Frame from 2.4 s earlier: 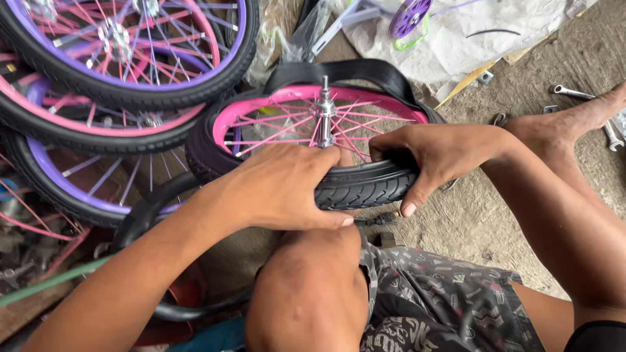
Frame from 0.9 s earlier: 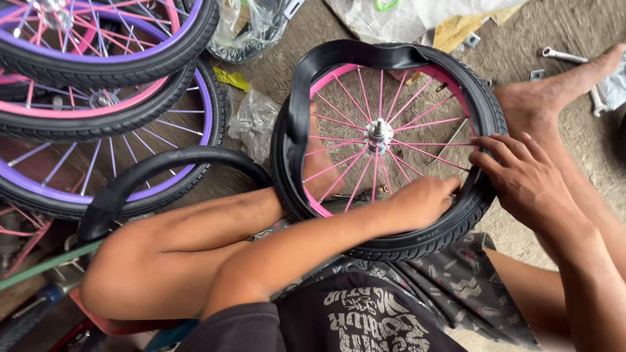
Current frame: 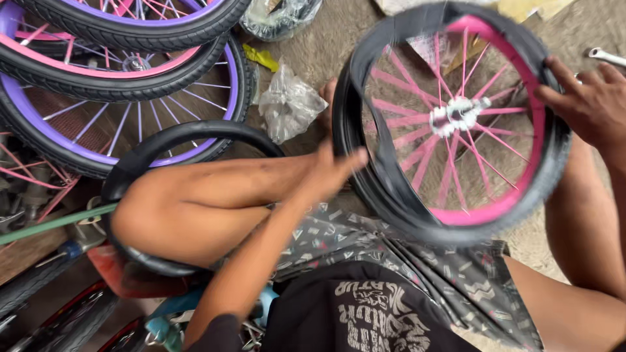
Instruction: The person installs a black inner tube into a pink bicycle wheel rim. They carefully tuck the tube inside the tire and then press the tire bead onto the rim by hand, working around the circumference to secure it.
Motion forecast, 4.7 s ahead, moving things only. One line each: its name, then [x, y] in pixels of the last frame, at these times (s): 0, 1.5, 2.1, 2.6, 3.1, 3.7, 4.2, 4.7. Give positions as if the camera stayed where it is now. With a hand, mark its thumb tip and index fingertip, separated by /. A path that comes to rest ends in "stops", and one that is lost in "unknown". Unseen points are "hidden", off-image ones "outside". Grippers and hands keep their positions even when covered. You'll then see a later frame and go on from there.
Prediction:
pink bicycle wheel with black tire: [452, 122] [410, 190] [413, 188] [413, 194] [409, 202] [398, 214] stops
flat black inner tube: [377, 117] [324, 180] [325, 174] [330, 192] [326, 207] [324, 209] [315, 198] [315, 195]
left hand: [367, 152]/[350, 128] [378, 253]/[385, 241] [381, 251]/[384, 237] [389, 285]/[392, 268] [401, 307]/[387, 289] [381, 318]/[382, 314] [368, 314]/[376, 304] [370, 309]/[386, 299]
right hand: [551, 97]/[541, 88] [414, 304]/[429, 282] [367, 296]/[392, 265] [374, 313]/[402, 285] [426, 313]/[437, 301] [413, 347]/[423, 322] [427, 322]/[420, 318] [425, 325]/[399, 311]

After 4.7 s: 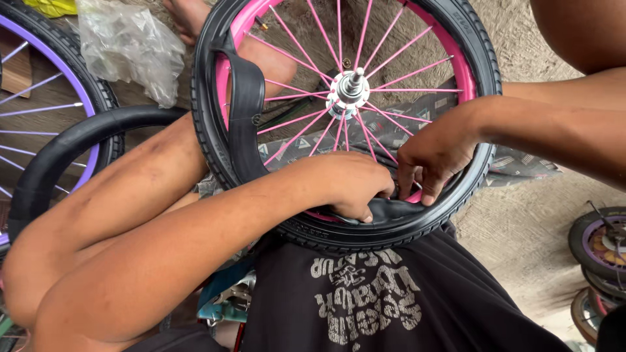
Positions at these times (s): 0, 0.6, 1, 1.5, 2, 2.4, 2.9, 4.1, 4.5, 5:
pink bicycle wheel with black tire: [347, 103] [357, 93] [349, 86] [349, 90] [346, 88] [347, 90] [349, 90] [348, 90] [349, 87] [354, 88]
flat black inner tube: [246, 137] [252, 148] [250, 128] [253, 142] [249, 134] [240, 110] [253, 104] [273, 120] [272, 103] [283, 107]
left hand: [364, 222]/[379, 201] [372, 238]/[370, 212] [402, 192]/[374, 187] [387, 216]/[361, 214] [390, 201]/[368, 188] [345, 211]/[347, 162] [335, 189]/[339, 173] [333, 218]/[318, 186] [353, 230]/[318, 184] [358, 242]/[335, 199]
right hand: [426, 210]/[398, 206] [418, 215]/[399, 193] [431, 189]/[412, 173] [434, 179]/[403, 171] [435, 169]/[414, 154] [370, 220]/[375, 164] [359, 223]/[361, 165] [354, 175]/[353, 153] [356, 173]/[357, 167] [368, 202]/[366, 196]

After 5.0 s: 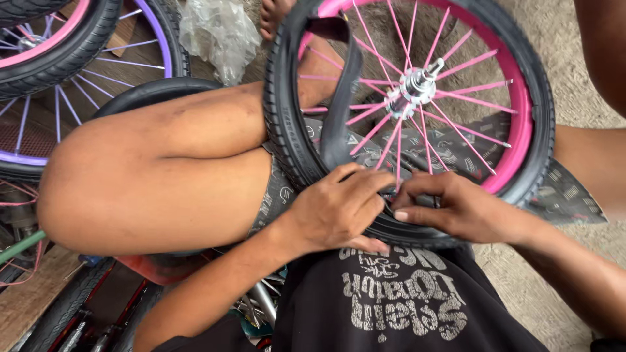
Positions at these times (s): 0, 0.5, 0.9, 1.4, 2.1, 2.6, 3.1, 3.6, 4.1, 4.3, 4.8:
pink bicycle wheel with black tire: [411, 103] [417, 96] [415, 100] [414, 100] [415, 96] [456, 107] [455, 111] [458, 109] [422, 127] [423, 126] [422, 135]
flat black inner tube: [339, 108] [335, 107] [338, 113] [340, 116] [338, 114] [394, 145] [373, 108] [361, 125] [344, 179] [344, 171] [423, 231]
left hand: [384, 253]/[371, 202] [377, 211]/[377, 204] [373, 237]/[387, 211] [393, 215]/[394, 207] [395, 211]/[397, 204] [494, 264]/[509, 205] [388, 178]/[411, 163] [387, 179]/[385, 156] [424, 226]/[413, 203] [404, 225]/[407, 201] [396, 241]/[405, 216]
right hand: [401, 217]/[398, 212] [386, 246]/[405, 208] [394, 249]/[408, 209] [402, 249]/[435, 208] [425, 242]/[449, 207] [511, 247]/[510, 196] [413, 240]/[444, 203] [379, 236]/[415, 204] [428, 284]/[444, 226] [403, 267]/[434, 231] [429, 268]/[466, 255]

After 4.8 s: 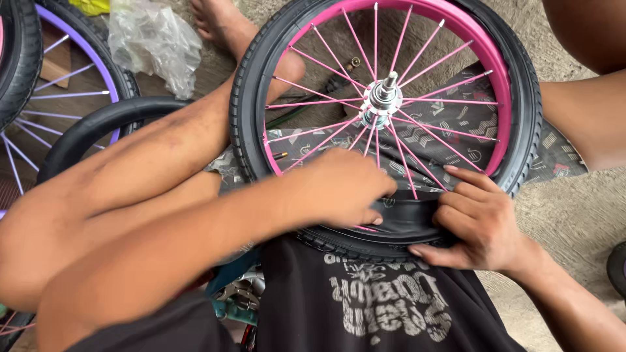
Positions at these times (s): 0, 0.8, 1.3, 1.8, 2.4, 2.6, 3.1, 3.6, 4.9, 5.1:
pink bicycle wheel with black tire: [384, 110] [383, 103] [383, 98] [367, 100] [370, 93] [366, 81] outside outside outside outside
flat black inner tube: [401, 210] [341, 194] [328, 187] [299, 163] [308, 162] [303, 149] outside outside hidden hidden
left hand: [375, 225]/[382, 197] [386, 260]/[387, 214] [383, 230]/[385, 216] [372, 202]/[368, 195] [383, 199]/[383, 189] [375, 192]/[374, 177] outside outside outside outside
right hand: [412, 247]/[447, 228] [416, 248]/[426, 215] [425, 246]/[422, 197] [397, 237]/[405, 181] [410, 229]/[411, 177] [402, 218]/[413, 168] outside outside outside outside

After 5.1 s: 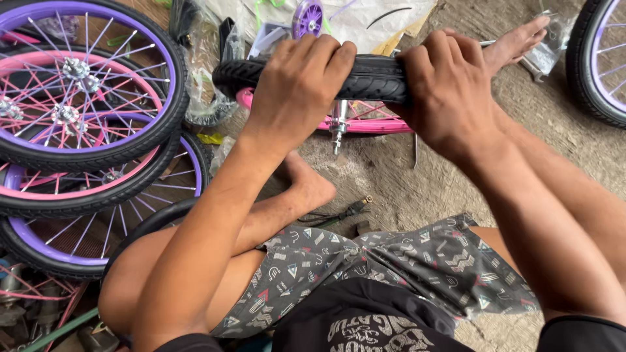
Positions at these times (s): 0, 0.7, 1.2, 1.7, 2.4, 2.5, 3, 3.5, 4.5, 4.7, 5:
pink bicycle wheel with black tire: [339, 93] [319, 100] [313, 90] [299, 106] [284, 95] [275, 103] [262, 104] [261, 106] [285, 155] [302, 157] [344, 170]
flat black inner tube: hidden hidden hidden hidden hidden hidden hidden hidden [190, 126] [219, 140] [258, 158]
left hand: [341, 68]/[349, 45] [343, 108]/[336, 66] [324, 75]/[328, 49] [329, 113]/[328, 86] [290, 74]/[290, 62] [273, 89]/[279, 70] [281, 96]/[283, 85] [283, 114]/[285, 76] [246, 190]/[253, 147] [272, 193]/[270, 155] [348, 222]/[353, 186]
right hand: [406, 88]/[417, 68] [386, 124]/[373, 70] [360, 87]/[378, 43] [362, 134]/[352, 95] [346, 117]/[350, 76] [349, 134]/[345, 104] [335, 126]/[341, 93] [335, 127]/[335, 85] [381, 183]/[374, 149] [402, 185]/[391, 144] [438, 216]/[416, 172]

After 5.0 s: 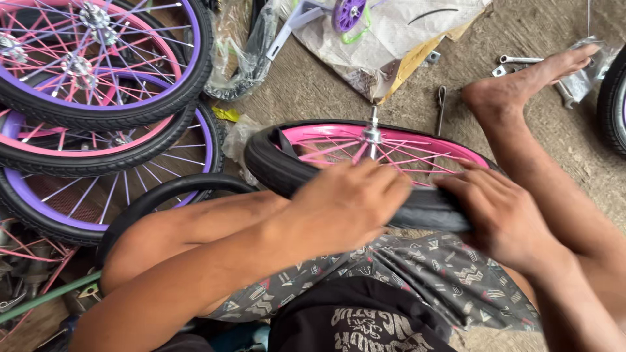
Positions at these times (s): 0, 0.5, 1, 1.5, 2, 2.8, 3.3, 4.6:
pink bicycle wheel with black tire: [372, 168] [425, 199] [456, 192] [407, 221] [409, 216] stops
flat black inner tube: [284, 143] [379, 231] [428, 216] [402, 259] [381, 293] [378, 291] [380, 287] [378, 299]
left hand: [370, 223]/[383, 187] [363, 263]/[369, 207] [410, 258]/[408, 209] [366, 299]/[373, 284] [372, 295]/[367, 273] [368, 292]/[366, 272] [365, 292]/[364, 275] [349, 309]/[358, 295]
right hand: [458, 227]/[445, 181] [535, 234]/[542, 202] [496, 299]/[498, 212] [403, 338]/[400, 288] [394, 309]/[392, 287] [382, 300]/[391, 292] [374, 300]/[393, 291] [372, 322]/[379, 291]

